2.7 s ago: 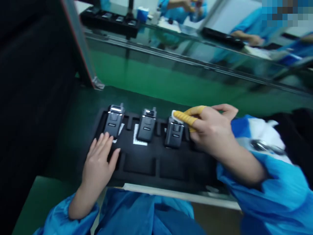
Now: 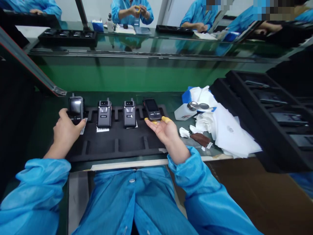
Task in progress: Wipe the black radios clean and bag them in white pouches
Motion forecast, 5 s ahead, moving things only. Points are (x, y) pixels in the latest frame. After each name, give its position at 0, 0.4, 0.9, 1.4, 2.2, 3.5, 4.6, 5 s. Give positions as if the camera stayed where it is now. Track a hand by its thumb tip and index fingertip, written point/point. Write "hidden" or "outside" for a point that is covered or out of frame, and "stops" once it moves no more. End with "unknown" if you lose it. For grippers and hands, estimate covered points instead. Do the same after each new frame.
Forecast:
black radio: (104, 114) (104, 114) (106, 113) (107, 107) (105, 110) stops
black radio: (130, 114) (130, 114) (129, 114) (124, 107) (129, 109) (130, 111) stops
small white wipe: (184, 133) (184, 133) (184, 133) (184, 133) (184, 133) (153, 115) (158, 120) (154, 107)
left hand: (86, 122)/(66, 110) (86, 123)/(67, 109) (113, 126)/(98, 109) (101, 108)/(107, 113) (105, 123)/(105, 117) (173, 146)/(159, 128) (169, 142)/(160, 128) (155, 142)/(152, 136)
right hand: (160, 118)/(153, 114) (160, 120)/(159, 116) (121, 128)/(133, 111) (132, 110)/(128, 111) (131, 123)/(132, 114) (157, 116)/(153, 117) (165, 120)/(159, 124) (161, 110)/(155, 113)

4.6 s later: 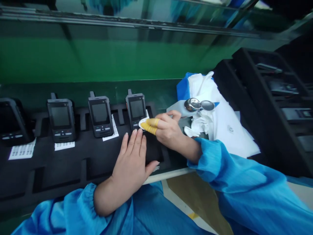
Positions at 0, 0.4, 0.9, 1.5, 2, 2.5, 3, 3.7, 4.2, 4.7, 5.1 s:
small white wipe: (143, 123) (137, 105) (106, 108) (95, 103) (99, 119) (110, 129) (65, 107) (55, 115) (72, 135) (62, 136) (14, 107)
left hand: (156, 158)/(145, 136) (135, 165)/(132, 152) (117, 160)/(112, 142) (116, 157)/(112, 141) (115, 157)/(111, 141) (114, 157)/(111, 142) (77, 162)/(71, 145) (79, 160)/(74, 143) (81, 161)/(75, 142) (63, 164)/(63, 151) (29, 159)/(30, 145)
right hand: (152, 125)/(145, 129) (146, 111)/(139, 114) (110, 110)/(109, 113) (99, 107)/(103, 111) (103, 122)/(102, 123) (117, 132)/(111, 134) (71, 108)/(72, 112) (57, 121)/(67, 122) (73, 139)/(74, 137) (63, 142)/(66, 140) (10, 109)/(23, 111)

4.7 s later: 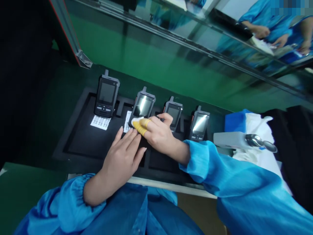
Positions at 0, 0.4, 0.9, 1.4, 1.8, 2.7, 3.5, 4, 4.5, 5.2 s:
small white wipe: (135, 122) (112, 84) (103, 95) (118, 89) (115, 85) (98, 120) (240, 139) (226, 169) (172, 122) (110, 87)
left hand: (142, 148)/(141, 136) (111, 132)/(110, 120) (113, 131)/(111, 120) (113, 132)/(112, 120) (114, 132)/(112, 120) (80, 133)/(82, 125) (86, 131)/(83, 123) (129, 139)/(128, 131) (111, 136)/(111, 130) (113, 136)/(112, 131)
right hand: (141, 128)/(136, 126) (117, 86)/(114, 89) (104, 98)/(106, 100) (118, 94)/(117, 96) (116, 91)/(113, 93) (100, 119)/(104, 122) (258, 152)/(240, 147) (241, 184)/(228, 173) (188, 132)/(172, 126) (111, 92)/(109, 94)

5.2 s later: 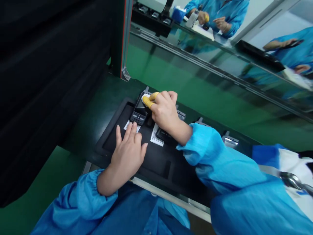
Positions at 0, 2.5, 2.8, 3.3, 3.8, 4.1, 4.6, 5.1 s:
black radio: (230, 142) (230, 142) (230, 142) (230, 142) (237, 154) outside hidden outside
small white wipe: (145, 99) (241, 198) (241, 198) (241, 198) (241, 198) (241, 198) hidden hidden
white pouch: hidden outside outside (256, 181) (233, 175) (233, 193) (248, 212) (268, 230)
left hand: (143, 142)/(140, 138) (259, 201)/(236, 183) outside (263, 195)/(234, 190) (242, 179)/(218, 173) (257, 181)/(229, 174) (293, 200)/(243, 187) outside/(261, 194)
right hand: (148, 104)/(143, 104) outside outside/(310, 195) (260, 147)/(250, 138) (252, 137)/(243, 136) unknown

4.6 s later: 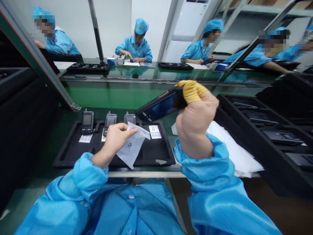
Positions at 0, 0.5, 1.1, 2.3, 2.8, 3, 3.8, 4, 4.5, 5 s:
black radio: (160, 107) (159, 114) (163, 110) (169, 108) (160, 113) (157, 117) (158, 121) (158, 121) (159, 119) (165, 120)
white pouch: (132, 145) (136, 146) (134, 144) (138, 144) (137, 144) (135, 145) (143, 151) (139, 149) (145, 149) (145, 146)
left hand: (139, 128)/(129, 135) (144, 130)/(137, 134) (141, 128)/(136, 135) (143, 129)/(139, 133) (138, 131)/(138, 135) (138, 130)/(138, 135) (146, 139)/(147, 137) (146, 136)/(146, 128) (148, 139)/(147, 135) (148, 130)/(151, 128)
right hand: (186, 81)/(180, 82) (176, 92)/(168, 93) (185, 86)/(174, 88) (198, 85)/(187, 87) (186, 94)/(179, 94) (179, 98)/(173, 97) (176, 97)/(166, 99) (168, 97)/(163, 101) (169, 93)/(161, 98) (165, 101)/(165, 103)

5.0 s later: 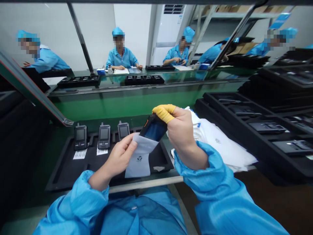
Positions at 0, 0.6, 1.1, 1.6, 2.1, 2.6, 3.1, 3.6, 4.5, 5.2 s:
black radio: (124, 131) (124, 131) (124, 131) (124, 131) (124, 131) (124, 131) (124, 131) (125, 134) (143, 114) (133, 115)
black radio: (153, 131) (161, 136) hidden hidden hidden hidden hidden hidden hidden hidden
white pouch: (139, 156) (146, 154) (154, 140) (154, 137) (150, 143) (150, 148) stops
white pouch: hidden hidden hidden hidden (216, 142) (223, 135) (142, 145) (105, 168) (114, 162) (121, 159)
left hand: (140, 141)/(143, 137) (147, 135)/(149, 139) (148, 125)/(148, 130) (163, 139)/(154, 129) (155, 142)/(150, 143) (155, 140)/(149, 137) (137, 137)/(140, 131) (109, 144)/(103, 154) (121, 143)/(116, 146) (123, 142)/(121, 140)
right hand: (152, 111)/(152, 113) (163, 116)/(163, 118) (158, 129)/(156, 121) (153, 137)/(154, 131) (218, 130)/(222, 130) (228, 121)/(231, 126) (143, 141)/(141, 139) (119, 121)/(120, 122) (146, 90)/(146, 94) (141, 91)/(137, 93)

